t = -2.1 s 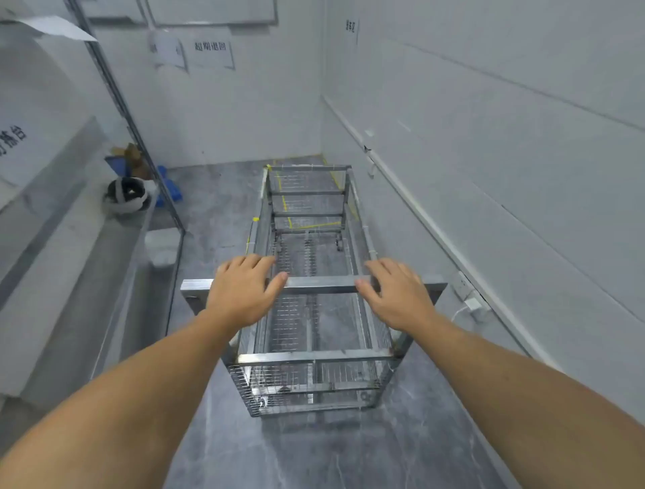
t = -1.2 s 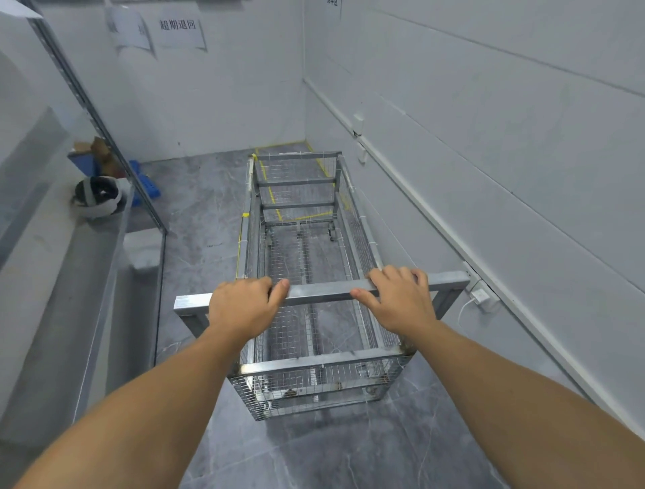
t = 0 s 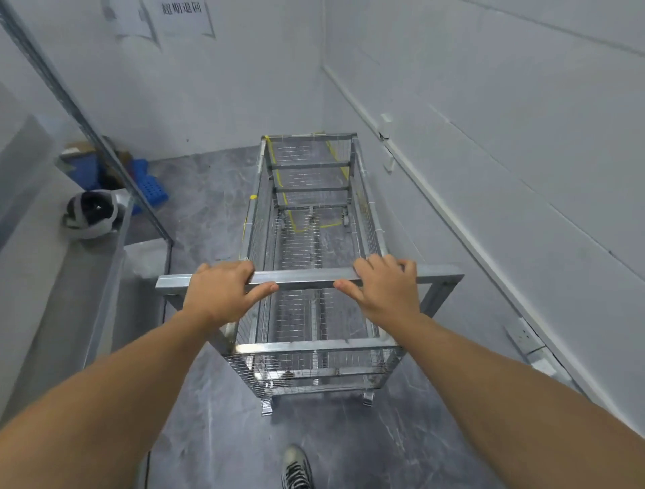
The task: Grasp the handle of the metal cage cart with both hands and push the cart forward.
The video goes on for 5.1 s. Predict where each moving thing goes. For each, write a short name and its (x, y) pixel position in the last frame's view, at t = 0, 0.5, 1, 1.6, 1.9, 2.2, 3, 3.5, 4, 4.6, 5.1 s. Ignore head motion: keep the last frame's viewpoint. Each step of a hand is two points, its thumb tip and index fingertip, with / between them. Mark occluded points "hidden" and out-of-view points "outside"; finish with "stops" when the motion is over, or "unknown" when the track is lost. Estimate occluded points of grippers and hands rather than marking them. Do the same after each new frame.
metal wire cage cart: (313, 265) (295, 201) (301, 152) (301, 111) (293, 95) (291, 87) (303, 64) (305, 58) stops
left hand: (276, 283)/(246, 284) (281, 212)/(255, 217) (281, 159)/(261, 166) (286, 116)/(269, 124) (285, 103)/(268, 110) (285, 92)/(269, 100) (293, 67)/(279, 76) (296, 61)/(282, 69) stops
right hand: (338, 278)/(362, 277) (331, 210)/(353, 214) (323, 160)/(341, 164) (320, 115)/(336, 124) (316, 100)/(330, 110) (315, 93)/(328, 100) (318, 68)/(329, 74) (320, 62)/(330, 67) stops

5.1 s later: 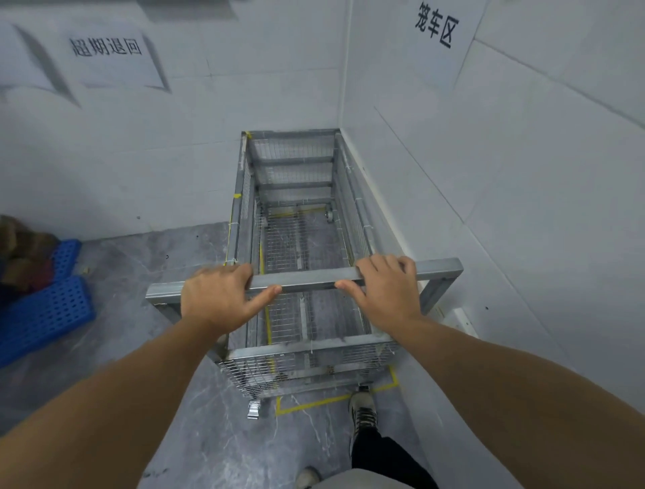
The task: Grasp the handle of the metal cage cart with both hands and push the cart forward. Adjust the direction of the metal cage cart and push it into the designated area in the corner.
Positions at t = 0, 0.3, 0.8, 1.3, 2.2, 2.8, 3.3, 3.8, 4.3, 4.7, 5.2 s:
metal wire cage cart: (301, 267) (307, 275) (307, 275) (291, 277) (293, 271) (291, 269) (292, 267) (255, 270) (221, 268) (225, 259) (241, 258)
left hand: (279, 284)/(243, 288) (277, 285)/(243, 290) (280, 287)/(244, 288) (280, 289)/(244, 287) (269, 291)/(240, 285) (246, 292)/(216, 286) (246, 293)/(218, 285) (229, 297)/(239, 276) (200, 296)/(223, 277) (210, 293)/(229, 276) (227, 290)/(244, 272)
right hand: (341, 276)/(360, 272) (340, 277)/(360, 274) (340, 278)/(364, 275) (334, 279)/(358, 273) (308, 283)/(331, 275) (309, 284)/(334, 274) (310, 283)/(336, 275) (310, 280)/(335, 275) (304, 268)/(335, 260) (312, 263)/(341, 258) (326, 259)/(352, 250)

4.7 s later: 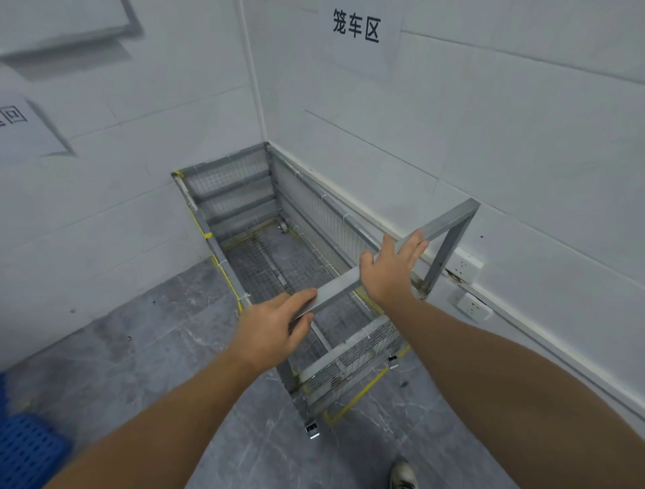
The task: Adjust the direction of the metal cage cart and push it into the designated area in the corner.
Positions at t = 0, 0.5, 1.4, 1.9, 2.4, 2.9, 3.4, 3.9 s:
metal wire cage cart: (291, 281) (306, 274) (352, 257) (342, 264) (378, 251) (387, 234) (398, 241) (455, 278)
left hand: (311, 311)/(316, 290) (322, 302)/(326, 281) (363, 272)/(356, 253) (366, 265)/(351, 261) (374, 244)/(358, 263) (361, 238)/(352, 268) (367, 239)/(348, 263) (435, 276)/(390, 255)
right hand: (371, 250)/(386, 237) (379, 242)/(391, 227) (405, 223)/(406, 213) (408, 227)/(407, 212) (427, 218)/(417, 215) (421, 220)/(424, 213) (426, 218)/(421, 213) (472, 236)/(451, 210)

